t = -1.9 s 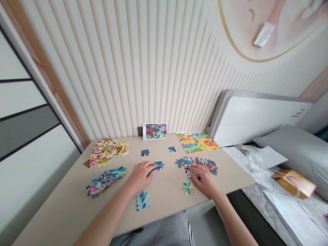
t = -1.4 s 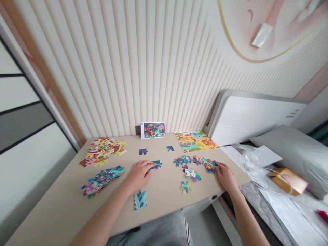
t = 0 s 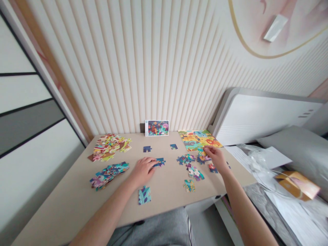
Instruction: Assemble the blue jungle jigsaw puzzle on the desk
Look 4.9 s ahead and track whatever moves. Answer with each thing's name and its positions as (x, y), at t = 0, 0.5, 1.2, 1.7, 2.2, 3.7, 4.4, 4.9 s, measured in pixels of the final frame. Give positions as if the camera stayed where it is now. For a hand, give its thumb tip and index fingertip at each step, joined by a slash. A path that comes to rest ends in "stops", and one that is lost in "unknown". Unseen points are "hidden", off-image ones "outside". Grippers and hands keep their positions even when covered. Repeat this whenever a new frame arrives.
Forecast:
teal and orange puzzle piece: (204, 153) (162, 166) (166, 170) (207, 161) (208, 162) hidden hidden hidden
white flower puzzle piece: (196, 174) (196, 174) (196, 174) (196, 174) (196, 172) (205, 163) (212, 168) (212, 168)
purple puzzle piece: hidden hidden hidden hidden hidden (192, 170) (189, 160) (190, 160)
right hand: (205, 149)/(203, 148) (166, 154)/(163, 153) (171, 174)/(165, 166) (210, 166)/(208, 161) (196, 177)/(196, 169) (201, 158)/(202, 152) (186, 163)/(184, 155) (186, 163)/(188, 158)

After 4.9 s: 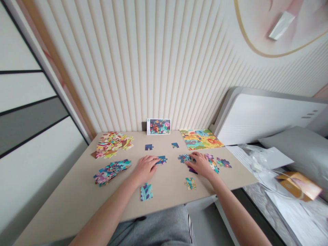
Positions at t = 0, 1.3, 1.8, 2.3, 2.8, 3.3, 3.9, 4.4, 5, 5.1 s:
purple puzzle piece: (192, 159) hidden hidden hidden (195, 169) stops
right hand: (187, 162)/(189, 157) (188, 162)/(187, 155) (189, 162)/(189, 157) (190, 162)/(190, 157) (203, 160)/(201, 158) (211, 170)/(215, 165) (208, 162)/(210, 158) (219, 158)/(219, 154) (204, 159)/(201, 155) (205, 159)/(203, 154)

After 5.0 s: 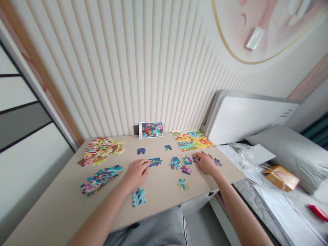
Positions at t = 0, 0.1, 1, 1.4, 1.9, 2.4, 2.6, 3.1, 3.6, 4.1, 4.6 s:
navy and orange puzzle piece: (197, 158) (197, 158) (172, 155) (153, 158) (153, 159) (153, 159) (153, 160) (152, 160) (156, 157) (188, 157) (195, 158)
left hand: (147, 169)/(152, 164) (147, 169)/(152, 164) (146, 167)/(151, 162) (147, 163)/(150, 158) (149, 164)/(151, 160) (149, 163)/(151, 161) (149, 164)/(151, 162) (149, 164)/(151, 162) (149, 167)/(153, 162) (152, 170)/(158, 163) (155, 165)/(159, 158)
right hand: (196, 160)/(193, 156) (197, 160)/(195, 155) (172, 156)/(169, 156) (158, 157)/(154, 155) (161, 158)/(154, 157) (161, 159)/(154, 158) (159, 159)/(154, 158) (158, 159)/(154, 159) (163, 156)/(158, 154) (195, 157)/(190, 155) (199, 160)/(197, 153)

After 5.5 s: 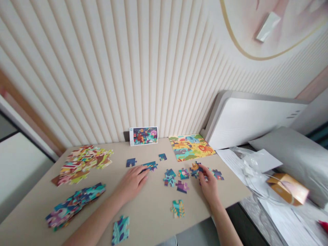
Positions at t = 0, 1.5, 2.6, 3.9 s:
navy and orange puzzle piece: (195, 168) (190, 180) (200, 192) (200, 192)
right hand: (200, 172)/(199, 165) (194, 179)/(192, 175) (219, 172)/(224, 167) (207, 175)/(210, 167)

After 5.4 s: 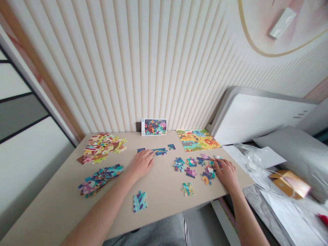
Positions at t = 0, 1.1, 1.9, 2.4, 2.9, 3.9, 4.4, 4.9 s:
teal leaf-pattern puzzle piece: (178, 167) (178, 167) (174, 169) (173, 172) stops
left hand: (153, 159)/(156, 154) (158, 163)/(161, 157) (157, 163)/(160, 160) (157, 163)/(160, 161) (157, 163)/(160, 160) (137, 196)/(143, 187) (135, 203)/(141, 194) (132, 203)/(138, 196)
right hand: (216, 163)/(215, 160) (216, 163)/(215, 161) (178, 174)/(174, 170) (181, 166)/(181, 160) (182, 165)/(179, 157) (177, 179)/(176, 177) stops

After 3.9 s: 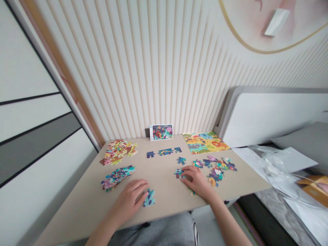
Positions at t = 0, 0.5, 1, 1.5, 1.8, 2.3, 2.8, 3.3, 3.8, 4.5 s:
teal leaf-pattern puzzle piece: (179, 173) (179, 173) (179, 173) (179, 173) (179, 173) (179, 173) (181, 174) (164, 193) (165, 192) (172, 194)
left hand: (146, 193)/(151, 186) (145, 199)/(150, 192) (142, 198)/(147, 193) stops
right hand: (183, 179)/(181, 177) (184, 178)/(181, 175) (184, 178)/(182, 176) (185, 177)/(182, 174) (194, 168)/(192, 167) (186, 175)/(184, 172) (183, 179)/(182, 171) (168, 198)/(165, 189) (166, 201)/(164, 187) (169, 190)/(167, 187)

